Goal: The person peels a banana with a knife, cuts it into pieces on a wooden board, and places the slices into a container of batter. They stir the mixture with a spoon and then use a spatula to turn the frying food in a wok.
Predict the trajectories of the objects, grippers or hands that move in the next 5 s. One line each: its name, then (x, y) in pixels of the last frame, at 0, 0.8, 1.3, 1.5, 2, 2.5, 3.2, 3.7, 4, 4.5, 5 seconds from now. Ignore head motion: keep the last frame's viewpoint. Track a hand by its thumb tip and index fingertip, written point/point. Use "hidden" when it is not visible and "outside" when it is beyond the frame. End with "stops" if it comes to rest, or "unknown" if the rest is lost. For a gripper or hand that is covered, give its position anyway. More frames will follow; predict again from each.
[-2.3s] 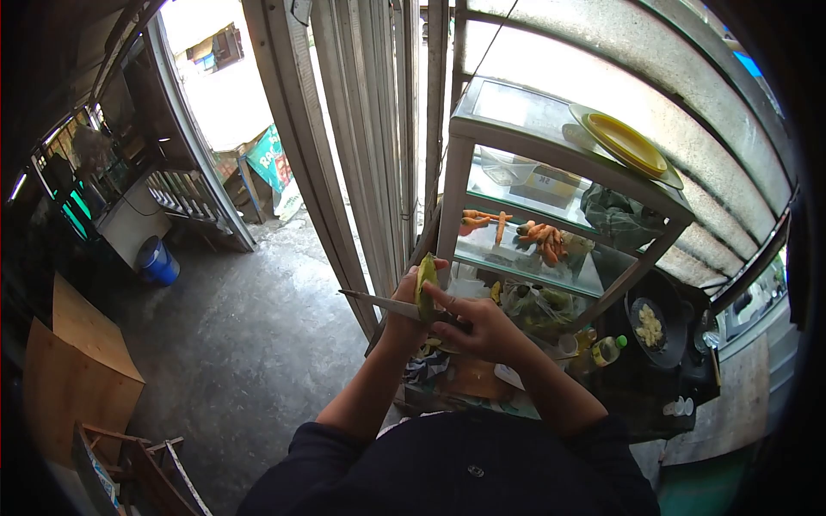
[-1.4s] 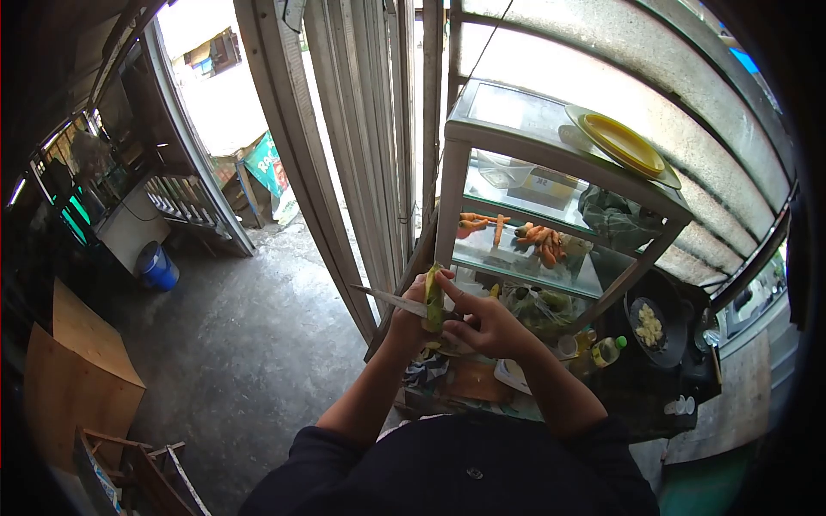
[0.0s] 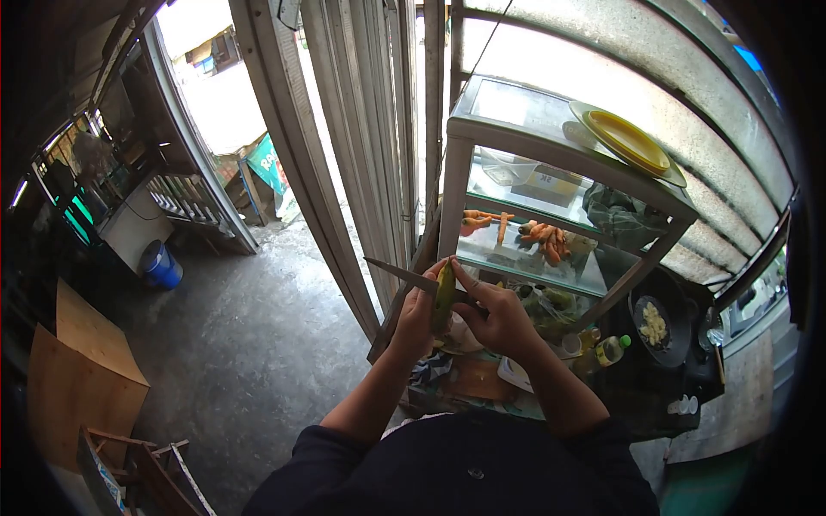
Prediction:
small banana: (443, 295) (436, 297) (429, 300) (399, 298) (395, 292) (415, 308) (397, 296) (398, 290) (398, 285) (407, 289) (413, 290)
kitchen knife: (425, 284) (429, 272) (421, 272) (437, 238) (414, 263) (403, 303) (414, 254) (410, 256) (396, 301) (393, 318) (397, 302)
left hand: (425, 275)/(447, 262) (449, 303)/(451, 278) (425, 290)/(433, 286) (384, 283)/(410, 283) (377, 280)/(401, 286) (404, 282)/(423, 294) (386, 279)/(405, 278) (387, 278)/(404, 265) (385, 274)/(401, 261) (395, 275)/(415, 263) (402, 278)/(424, 266)
right hand: (457, 312)/(455, 260) (457, 303)/(450, 266) (450, 300)/(438, 270) (459, 271)/(453, 246) (433, 285)/(427, 258) (434, 314)/(415, 286) (444, 287)/(432, 247) (439, 292)/(419, 267) (426, 316)/(412, 271) (428, 330)/(408, 277) (432, 316)/(422, 258)

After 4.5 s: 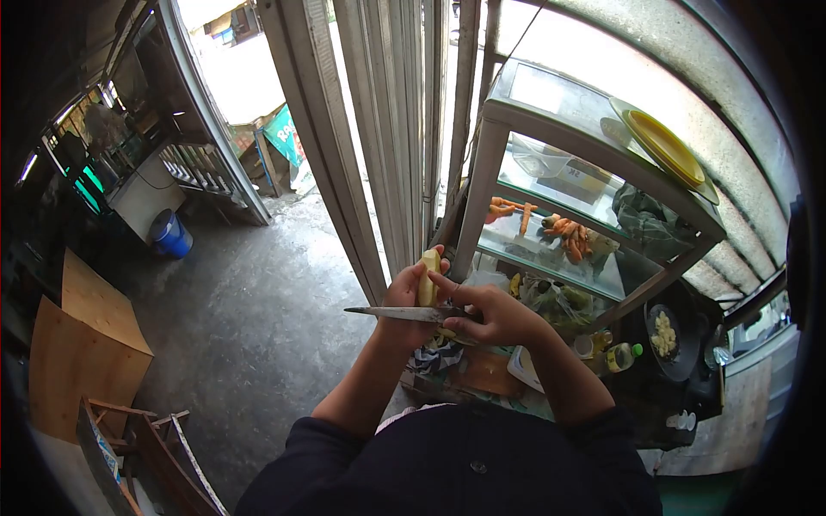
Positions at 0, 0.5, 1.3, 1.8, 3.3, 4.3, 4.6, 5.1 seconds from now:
small banana: (429, 280) (435, 283) (440, 303) (416, 299) (437, 279) (449, 286) stops
kitchen knife: (413, 313) (418, 296) (428, 289) (441, 243) (421, 317) (438, 297) (433, 314) (437, 301)
left hand: (417, 265)/(438, 253) (425, 269)/(449, 257) (431, 289)/(447, 284) (401, 275)/(438, 276) (425, 269)/(453, 263) (437, 281)/(461, 271) (440, 278)/(467, 272) (440, 281)/(466, 279)
right hand: (449, 329)/(432, 269) (454, 314)/(449, 251) (461, 311)/(451, 269) (468, 284)/(456, 251) (460, 331)/(446, 271) (472, 319)/(461, 271) (478, 327)/(473, 258) (476, 319)/(467, 259)

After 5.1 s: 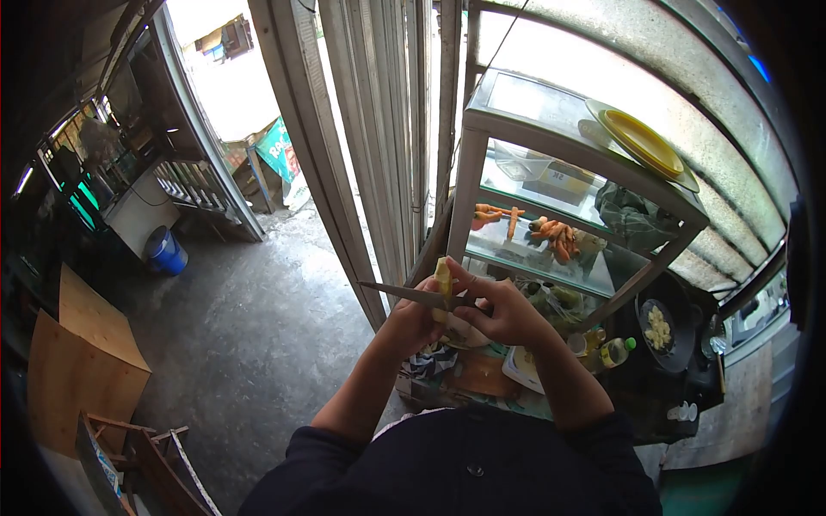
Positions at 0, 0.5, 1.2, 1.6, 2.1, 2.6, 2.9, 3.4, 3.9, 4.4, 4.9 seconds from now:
small banana: (443, 285) (440, 293) (415, 293) (410, 290) (428, 288) (437, 292) (438, 302) (442, 293) (444, 294) (444, 309) (448, 307)
kitchen knife: (425, 298) (422, 293) (442, 235) (412, 291) (410, 299) (419, 301) (429, 280) (422, 304) (421, 313) (434, 285) (430, 302)
left hand: (427, 280)/(453, 278) (428, 283)/(453, 283) (404, 275)/(433, 283) (394, 271)/(421, 284) (413, 275)/(434, 283) (422, 281)/(439, 268) (425, 286)/(446, 274) (426, 285)/(443, 272) (429, 283)/(444, 269) (425, 287)/(450, 285) (433, 292)/(453, 291)
right hand: (463, 314)/(451, 257) (457, 313)/(448, 260) (465, 276)/(451, 246) (441, 308)/(434, 260) (441, 322)/(438, 260) (450, 319)/(445, 255) (454, 307)/(451, 248) (456, 326)/(449, 261) (455, 329)/(450, 261) (462, 310)/(448, 268) (464, 322)/(445, 279)

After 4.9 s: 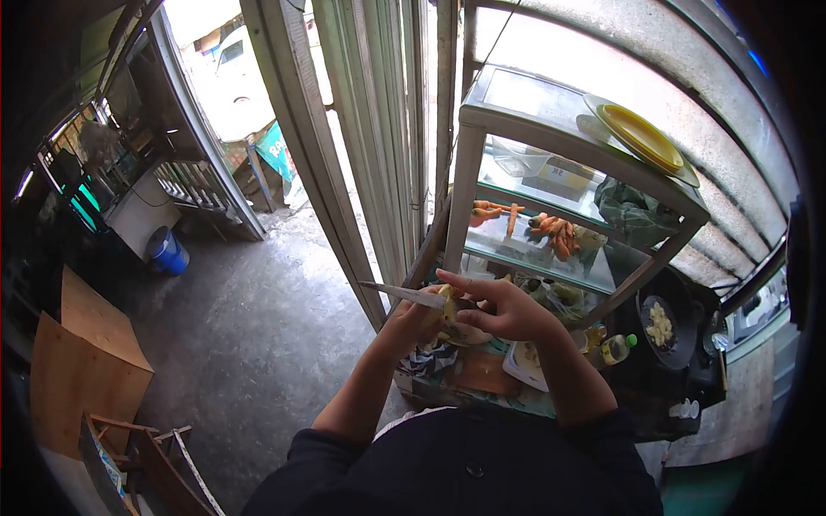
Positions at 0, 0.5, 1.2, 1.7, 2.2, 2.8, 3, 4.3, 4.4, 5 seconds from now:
small banana: (445, 304) (429, 294) (420, 286) (465, 316) (511, 337) (492, 335) (480, 364) stops
kitchen knife: (426, 299) (428, 259) (455, 261) (512, 343) (523, 373) (526, 355) (503, 388) (492, 392) (493, 393) (492, 400)
left hand: (430, 289)/(451, 288) (418, 290)/(438, 281) (424, 305)/(409, 271) (467, 323)/(458, 304) (508, 347)/(515, 326) (496, 335)/(498, 338) (486, 362)/(482, 361) (487, 369)/(477, 359) stops
right hand: (461, 319)/(442, 276) (461, 290)/(447, 257) (467, 300)/(468, 268) (503, 342)/(500, 321) (524, 342)/(517, 337) (522, 374)/(518, 357) (507, 401)/(508, 393) (493, 403)/(497, 408) (493, 402)/(497, 407) (496, 411)/(501, 416)

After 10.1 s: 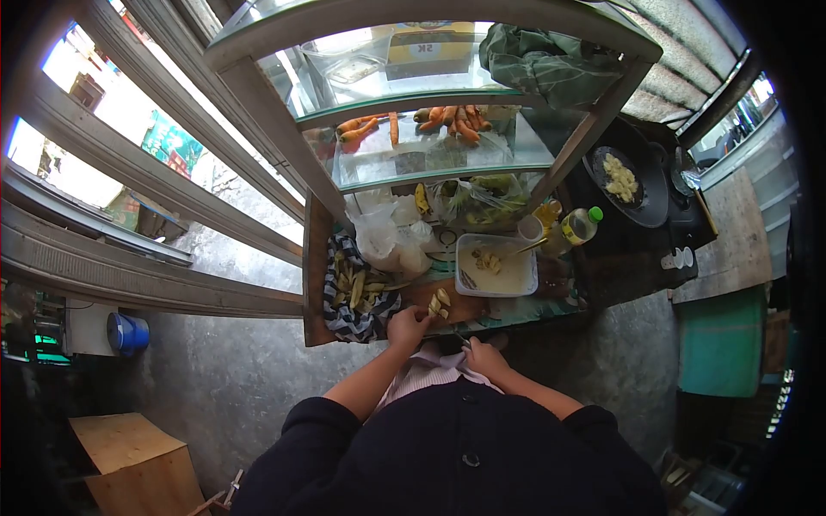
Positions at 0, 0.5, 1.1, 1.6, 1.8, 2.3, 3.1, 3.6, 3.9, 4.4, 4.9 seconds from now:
small banana: (439, 304) (439, 302) (438, 302) (440, 303) (442, 302) (435, 289) (430, 282) (483, 263) (488, 262) (466, 269) (445, 238)
kitchen knife: (457, 334) (456, 334) (454, 333) (466, 333) (476, 327) (492, 327) (506, 320) (458, 313) (461, 310) (508, 319) hidden
rectangular plastic batter container: (497, 264) (497, 264) (497, 264) (497, 264) (497, 264) (497, 264) (497, 264) (497, 264) (497, 267) (473, 269) (456, 253)
long metal spoon: (523, 249) (523, 249) (523, 249) (523, 249) (523, 249) (523, 249) (523, 249) (523, 249) (523, 249) (504, 242) (500, 212)
left hand: (433, 318)/(424, 313) (432, 317)/(424, 315) (430, 318)/(423, 315) (437, 321)/(427, 294) (452, 319)/(448, 290) (441, 297)/(433, 283) (436, 293)/(432, 290) (473, 267)/(472, 252) (463, 259)/(453, 232) (446, 279)/(451, 275) (412, 276)/(411, 249)
right hand: (464, 349)/(473, 347) (467, 331)/(470, 355) (464, 344)/(470, 347) (476, 342)/(480, 347) (486, 339)/(489, 345) (505, 346)/(506, 352) (515, 343)/(516, 349) (473, 334)/(465, 316) (481, 332)/(470, 316) (526, 336)/(520, 320) (540, 206)/(516, 209)

